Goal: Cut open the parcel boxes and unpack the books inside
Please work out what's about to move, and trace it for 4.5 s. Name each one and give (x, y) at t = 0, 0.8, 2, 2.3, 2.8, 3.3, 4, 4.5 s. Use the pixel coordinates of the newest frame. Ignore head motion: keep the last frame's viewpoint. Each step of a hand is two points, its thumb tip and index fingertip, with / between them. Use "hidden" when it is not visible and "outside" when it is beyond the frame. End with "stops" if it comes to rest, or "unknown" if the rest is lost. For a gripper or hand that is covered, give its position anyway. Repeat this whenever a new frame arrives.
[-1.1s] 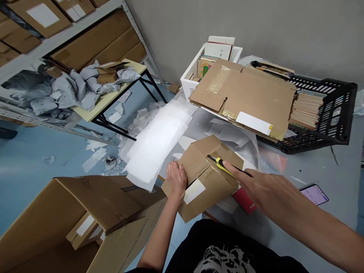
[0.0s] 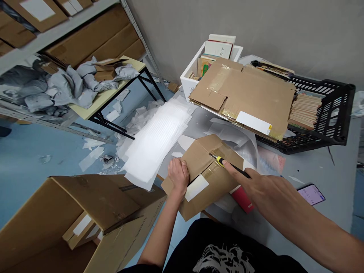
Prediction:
small taped cardboard box: (204, 174) (207, 172) (210, 171) (211, 170) (211, 170) (223, 164) (228, 162) (227, 161)
yellow and black utility knife: (227, 165) (242, 165) (259, 165) (265, 163) (254, 164) (262, 160) (256, 166) (258, 167)
left hand: (182, 162)/(184, 166) (184, 158)/(185, 162) (192, 152)/(191, 156) (192, 151)/(191, 156) (195, 150)/(193, 153) (239, 154)/(233, 158) (238, 157)/(233, 165) (236, 155)/(230, 164)
right hand: (255, 183)/(227, 163) (272, 190)/(240, 164) (289, 185)/(259, 162) (287, 179)/(270, 158) (276, 180)/(258, 157) (275, 168)/(268, 151) (274, 173)/(262, 158) (275, 174)/(263, 159)

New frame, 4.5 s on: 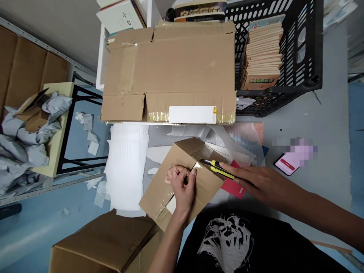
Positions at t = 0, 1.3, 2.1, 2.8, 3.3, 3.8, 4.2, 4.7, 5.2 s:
small taped cardboard box: (182, 183) (183, 183) (182, 190) (180, 192) (181, 201) (180, 203) (183, 205) (184, 202) (200, 235)
yellow and black utility knife: (222, 171) (230, 174) (248, 156) (249, 152) stops
left hand: (192, 169)/(189, 182) (196, 167)/(193, 180) (199, 170)/(195, 183) (205, 174)/(199, 182) (207, 192)/(202, 193) (204, 179)/(201, 179) (205, 187)/(199, 180) (196, 221)/(178, 211) (186, 221)/(181, 219)
right hand: (239, 179)/(220, 165) (242, 179)/(226, 166) (259, 171)/(248, 154) (192, 159)/(189, 145) (193, 165)/(190, 150) (297, 167)/(295, 160) (302, 166)/(299, 155) (206, 194)/(205, 180) (222, 255)/(230, 259)

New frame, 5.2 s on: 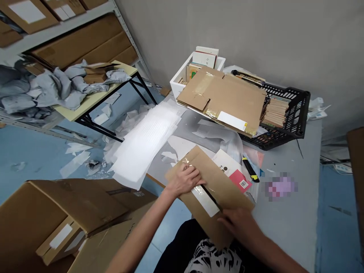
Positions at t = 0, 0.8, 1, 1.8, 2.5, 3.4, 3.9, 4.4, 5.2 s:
small taped cardboard box: (208, 196) (198, 192) (194, 197) (175, 186) (178, 186) (177, 187) stops
yellow and black utility knife: (250, 168) (250, 168) (250, 168) (249, 164) hidden (213, 161) (215, 164) (221, 157) (222, 171)
left hand: (204, 179)/(196, 180) (192, 165)/(183, 156) (191, 170)/(184, 156) (182, 171)/(182, 154) (185, 173)/(188, 160) (188, 174)/(190, 163) (188, 176)/(191, 164) (188, 177)/(191, 164) (179, 180)/(187, 162)
right hand: (219, 215)/(224, 222) (236, 176)/(237, 171) (237, 175)/(237, 172) (255, 163)/(255, 160) unknown

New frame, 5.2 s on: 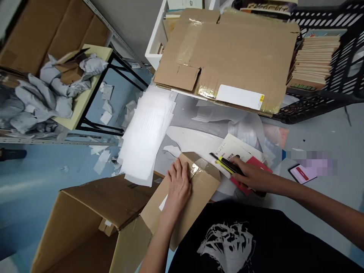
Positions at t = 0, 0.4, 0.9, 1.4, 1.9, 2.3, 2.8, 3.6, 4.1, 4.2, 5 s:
small taped cardboard box: (181, 197) (182, 196) (182, 195) (182, 194) (182, 194) (183, 194) (183, 196) (182, 198) (181, 201) (180, 202) (182, 186)
yellow and black utility knife: (232, 169) (212, 165) (210, 164) (209, 164) (209, 164) (211, 165) (215, 170) (219, 174) (225, 179) (234, 171) (252, 194)
left hand: (182, 184)/(186, 162) (183, 179)/(185, 163) (182, 179)/(185, 163) (182, 179)/(185, 163) (182, 179)/(185, 163) (183, 179)/(186, 164) (184, 179)/(187, 164) (184, 180)/(187, 164) (184, 180)/(187, 164) (183, 180)/(187, 164) (183, 150)/(191, 143)
right hand: (231, 172)/(226, 165) (216, 167)/(205, 158) (215, 166)/(203, 157) (215, 167)/(202, 157) (215, 168)/(203, 158) (215, 169)/(204, 160) (232, 172)/(209, 165) (239, 177)/(215, 169) (238, 180)/(221, 170) (244, 177)/(230, 164) (221, 177)/(214, 161)

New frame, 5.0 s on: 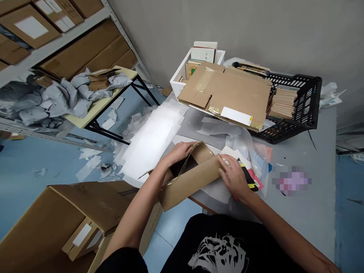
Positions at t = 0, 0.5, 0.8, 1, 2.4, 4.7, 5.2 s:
small taped cardboard box: (189, 176) (184, 175) (188, 186) (192, 186) (184, 163) (177, 130) (167, 138)
left hand: (193, 147)/(199, 144) (190, 142)/(193, 146) (184, 139)/(181, 136) (179, 143)/(182, 138) (190, 179)/(181, 180) (155, 146)/(155, 142) (123, 142)/(135, 141)
right hand: (221, 170)/(216, 158) (204, 183)/(205, 183) (220, 198)/(218, 203) (221, 199)/(215, 199) (198, 179)/(205, 172) unknown

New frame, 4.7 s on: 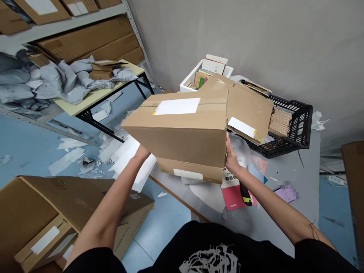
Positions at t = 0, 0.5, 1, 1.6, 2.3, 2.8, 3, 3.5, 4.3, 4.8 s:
small taped cardboard box: (182, 133) (176, 138) (206, 183) (205, 175) (198, 171) (209, 176) (208, 178) (201, 172) (202, 172) (205, 171)
yellow and black utility knife: (245, 194) (245, 194) (245, 194) (247, 186) (264, 185) (274, 181) (230, 163) (142, 152) (141, 146) (166, 149)
left hand: (158, 145)/(158, 142) (130, 137)/(141, 138) (175, 170)/(175, 166) (182, 173)/(172, 164) (172, 164)/(166, 156) (181, 171)/(171, 167) (182, 174)/(173, 170) (183, 172)/(176, 168) stops

